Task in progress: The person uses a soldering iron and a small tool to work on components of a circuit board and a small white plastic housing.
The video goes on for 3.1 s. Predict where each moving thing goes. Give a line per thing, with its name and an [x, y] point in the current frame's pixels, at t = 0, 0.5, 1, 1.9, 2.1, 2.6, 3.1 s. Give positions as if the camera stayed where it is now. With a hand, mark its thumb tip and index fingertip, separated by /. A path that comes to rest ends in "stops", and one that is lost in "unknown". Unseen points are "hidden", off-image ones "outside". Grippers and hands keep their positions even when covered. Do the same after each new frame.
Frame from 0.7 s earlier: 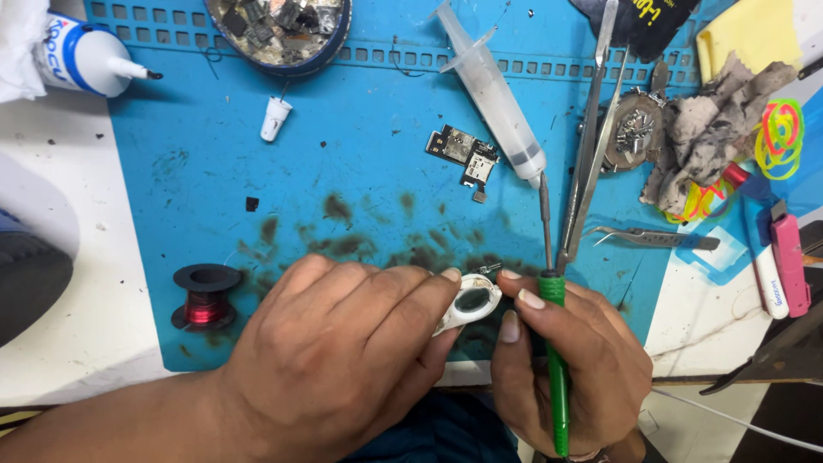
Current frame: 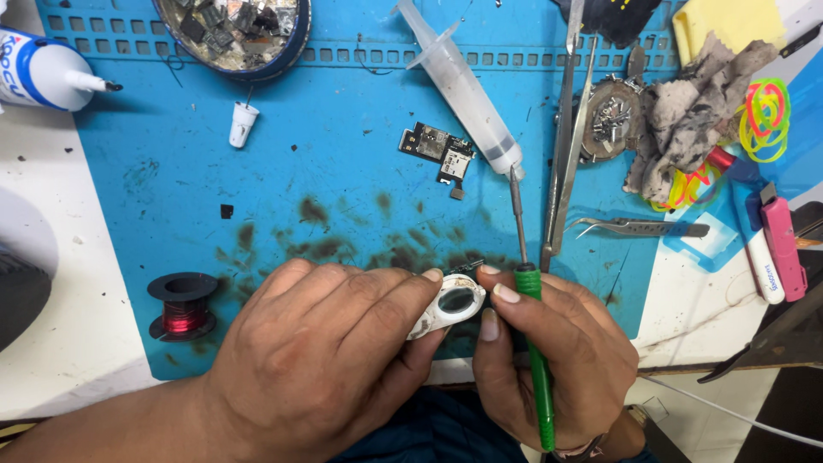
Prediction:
white plastic magnifier loupe: [446, 305] [442, 308] [442, 308] [408, 197] stops
green-handled soldering iron: [532, 313] [530, 319] [530, 316] [555, 381] [541, 374] [532, 369] [529, 369]
left hand: [435, 337]/[434, 276] [430, 338]/[434, 276] [431, 335]/[435, 274] [411, 348]/[430, 296] [412, 351]/[425, 293] stops
right hand: [492, 305]/[505, 286] [485, 313]/[506, 299] [484, 312]/[508, 299] [549, 383]/[573, 363] [529, 373]/[554, 360] [515, 368]/[541, 359] [515, 370]/[539, 360]

